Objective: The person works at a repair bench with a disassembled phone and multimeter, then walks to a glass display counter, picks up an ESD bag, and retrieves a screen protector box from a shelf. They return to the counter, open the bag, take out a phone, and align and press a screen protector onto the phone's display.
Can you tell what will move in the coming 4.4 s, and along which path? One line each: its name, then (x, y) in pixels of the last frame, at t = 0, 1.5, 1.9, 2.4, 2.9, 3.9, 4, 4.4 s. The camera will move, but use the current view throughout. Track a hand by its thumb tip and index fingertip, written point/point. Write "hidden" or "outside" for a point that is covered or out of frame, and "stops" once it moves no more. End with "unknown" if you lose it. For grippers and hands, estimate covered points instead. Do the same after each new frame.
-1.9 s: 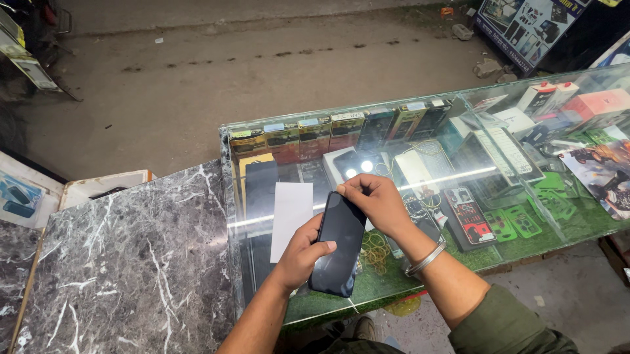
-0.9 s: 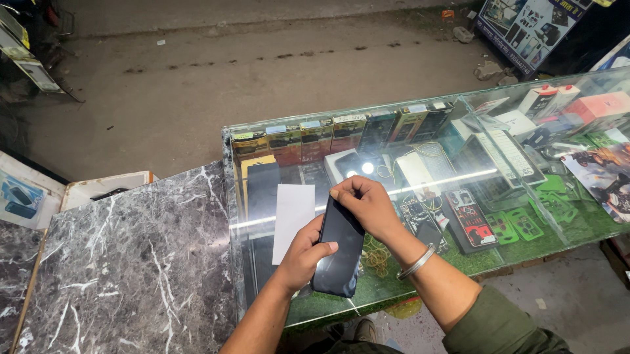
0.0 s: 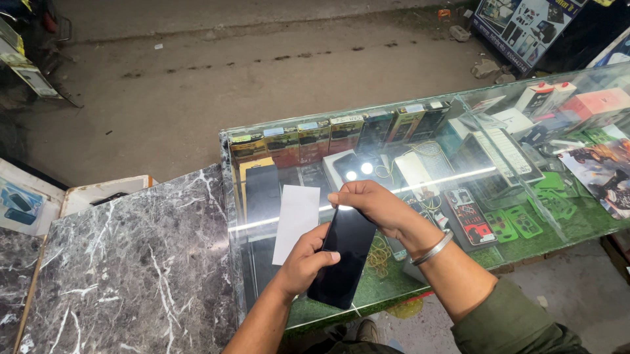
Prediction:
purple smartphone: (343, 256) (320, 235) (318, 233) (314, 234) (324, 242) (320, 210) (320, 215) (346, 221)
white paper sheet: (297, 224) (321, 201) stops
left hand: (334, 256)/(352, 232) (319, 229)/(320, 208) (320, 227)/(312, 201) (314, 225)/(307, 203) (327, 236)/(321, 207) (311, 214)/(301, 194) (316, 216)/(303, 196) (345, 218)/(330, 197)
right hand: (334, 193)/(338, 206) (335, 213)/(330, 224) (334, 210)/(321, 216) (334, 216)/(323, 216) (335, 201)/(326, 195) (364, 220)/(352, 200) (368, 222)/(354, 209) (393, 227)/(373, 234)

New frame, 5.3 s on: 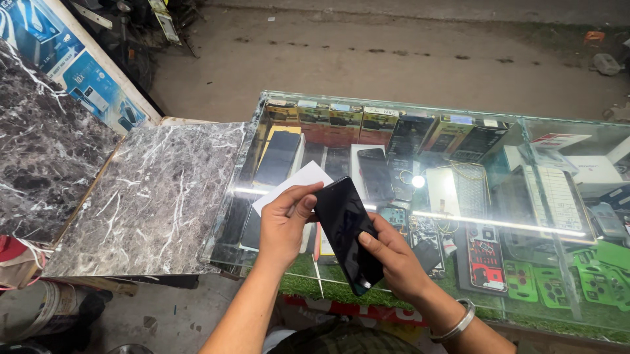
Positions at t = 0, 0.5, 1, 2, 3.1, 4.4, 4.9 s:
purple smartphone: (349, 235) (347, 234) (309, 227) (292, 220) (290, 231) (295, 241) (299, 245)
left hand: (312, 199)/(320, 188) (282, 192)/(289, 198) (286, 216)/(279, 177) (290, 212)/(275, 173) (291, 225)/(287, 176) (298, 237)/(297, 183) (302, 241)/(301, 188)
right hand: (364, 235)/(349, 220) (352, 229)/(323, 229) (313, 230)/(273, 241) (313, 208)/(305, 224) (322, 188)/(316, 184) (310, 196)/(303, 191) (294, 194)/(316, 203)

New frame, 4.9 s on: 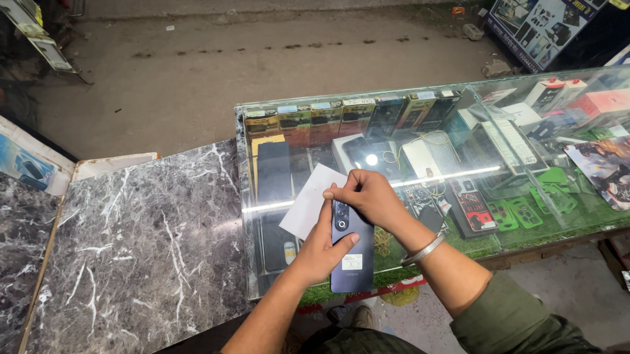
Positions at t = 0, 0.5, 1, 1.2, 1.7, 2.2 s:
purple smartphone: (351, 242) (351, 239) (349, 243) (350, 242) (350, 241) (341, 203)
left hand: (356, 237)/(332, 188) (357, 233)/(347, 199) (352, 235)/(345, 199) (353, 235)/(348, 205) (353, 236)/(340, 189) (295, 204)/(313, 184)
right hand: (329, 196)/(350, 198) (331, 212)/(331, 192) (332, 216)/(329, 195) (331, 210)/(333, 195) (343, 181)/(337, 188) (376, 182)/(369, 170)

